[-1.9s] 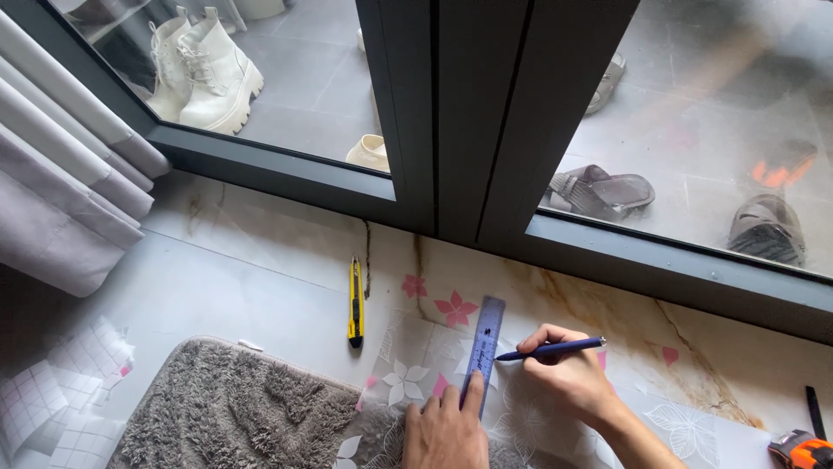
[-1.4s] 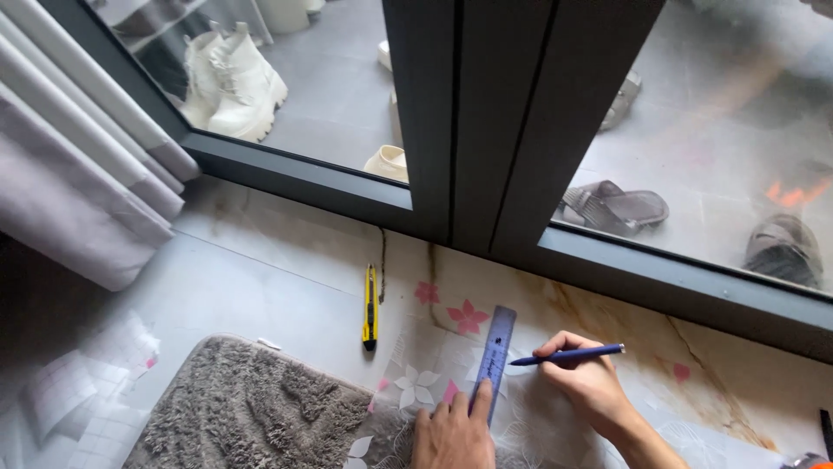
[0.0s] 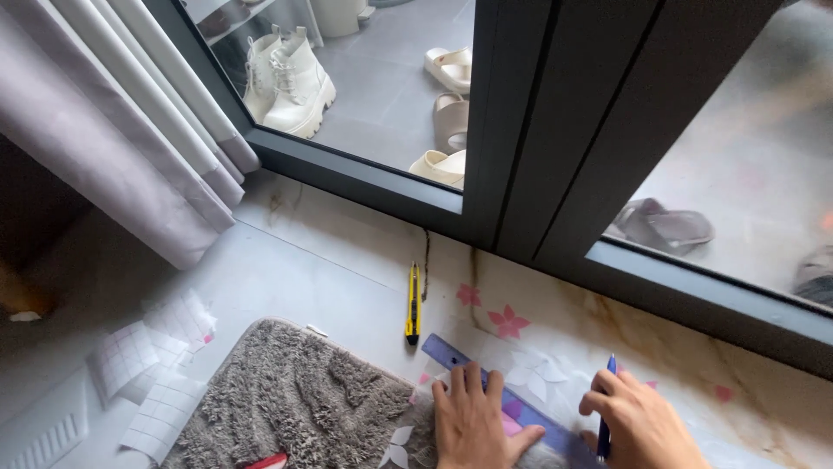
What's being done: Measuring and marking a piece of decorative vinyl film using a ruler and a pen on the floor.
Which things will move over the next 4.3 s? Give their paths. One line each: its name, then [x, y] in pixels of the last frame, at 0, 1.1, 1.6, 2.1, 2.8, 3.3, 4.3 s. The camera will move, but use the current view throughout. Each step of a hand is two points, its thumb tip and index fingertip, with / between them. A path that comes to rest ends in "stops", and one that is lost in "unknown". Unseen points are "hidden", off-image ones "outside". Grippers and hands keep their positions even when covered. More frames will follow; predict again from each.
translucent blue ruler: [510, 404] [528, 388] [529, 379] [530, 375] stops
dark blue pen: [607, 408] [645, 428] [644, 413] [646, 406] stops
left hand: [545, 426]/[489, 387] [515, 446]/[509, 383] [513, 444]/[511, 373] stops
right hand: [586, 440]/[588, 420] [624, 443]/[619, 427] [618, 436]/[616, 418] [623, 426]/[619, 409] [621, 426]/[618, 409] [623, 425]/[621, 409] [622, 426]/[614, 409]

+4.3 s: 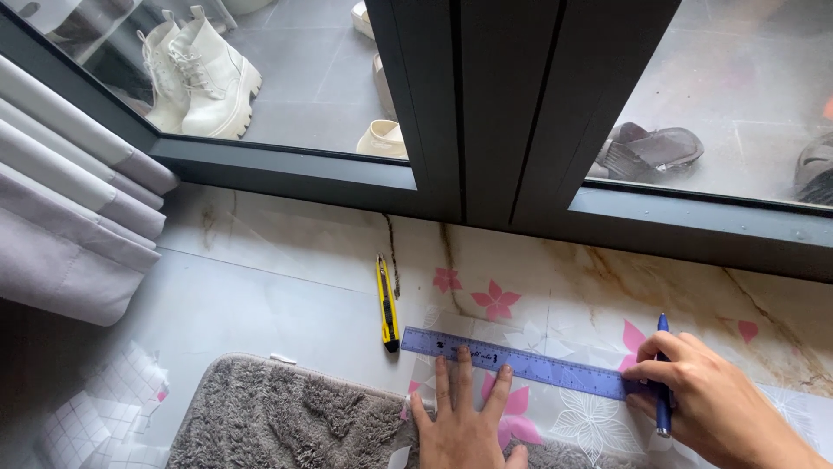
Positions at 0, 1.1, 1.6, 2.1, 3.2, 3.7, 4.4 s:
translucent blue ruler: [525, 363] [528, 370] [517, 386] [492, 377] stops
dark blue pen: [662, 374] [665, 379] [610, 348] [442, 324] stops
left hand: [518, 451]/[506, 368] [515, 451]/[508, 372] [507, 452]/[504, 381] [516, 415]/[507, 393] [505, 422]/[502, 387] [505, 402]/[500, 386] [506, 425]/[501, 386]
right hand: [639, 405]/[628, 386] [645, 403]/[635, 388] [595, 308]/[563, 329] [422, 347]/[419, 338] [429, 342]/[424, 338] stops

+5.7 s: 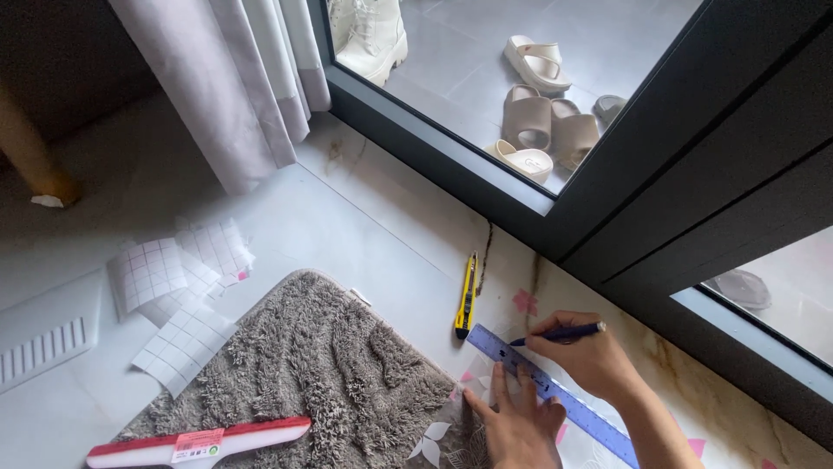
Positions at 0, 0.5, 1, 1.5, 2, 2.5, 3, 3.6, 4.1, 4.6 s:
translucent blue ruler: [552, 390] [557, 394] [567, 397] [569, 397] [573, 392] [576, 393] [586, 395] stops
dark blue pen: [557, 335] [566, 336] [580, 343] [592, 341] [605, 344] [612, 353] [622, 354] [640, 364] [624, 348] [629, 353]
left hand: [556, 439]/[550, 404] [554, 446]/[549, 405] [556, 434]/[561, 392] [550, 432]/[553, 396] [562, 457]/[559, 392] [562, 441]/[560, 387] [573, 466]/[561, 390] [567, 468]/[563, 389] [565, 465]/[560, 392] [573, 468]/[563, 392]
right hand: [528, 344]/[531, 346] [538, 342]/[544, 348] [549, 347]/[553, 351] [562, 349]/[571, 350] [575, 353]/[581, 355] [589, 373]/[581, 361] [597, 366]/[597, 362] [622, 391]/[612, 378] [595, 365]/[615, 374] [606, 380]/[597, 364]

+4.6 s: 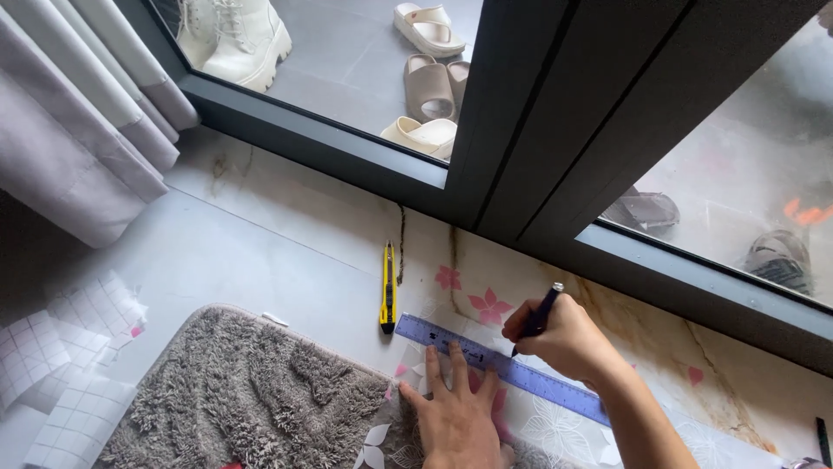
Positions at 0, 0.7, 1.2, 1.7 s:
dark blue pen: [538, 318] [521, 314] [528, 315] [536, 326]
right hand: [520, 351]/[511, 337] [504, 348]/[496, 330] [502, 340]/[517, 336] [510, 356]/[507, 342]

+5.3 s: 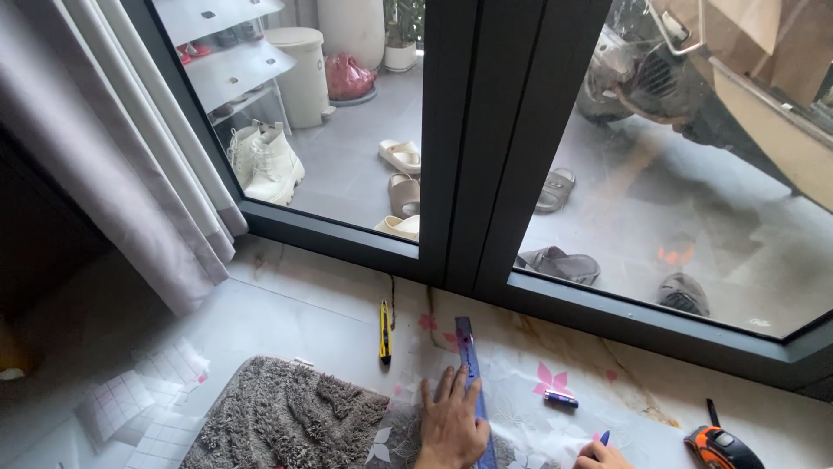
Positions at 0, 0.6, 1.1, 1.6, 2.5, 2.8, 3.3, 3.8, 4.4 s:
translucent blue ruler: [475, 393] [480, 398] [481, 395] [482, 392] [481, 391] [481, 392] [481, 387] [481, 379] [483, 378]
dark blue pen: [601, 448] [594, 459] [590, 461] [589, 460] [586, 459] [586, 458] [558, 359] [539, 334] [537, 336]
left hand: [479, 419]/[475, 379] [491, 433]/[481, 398] [483, 421]/[484, 380] stops
right hand: outside outside outside outside outside outside [553, 343]/[539, 352] [541, 319]/[525, 327] [519, 336]/[522, 331]

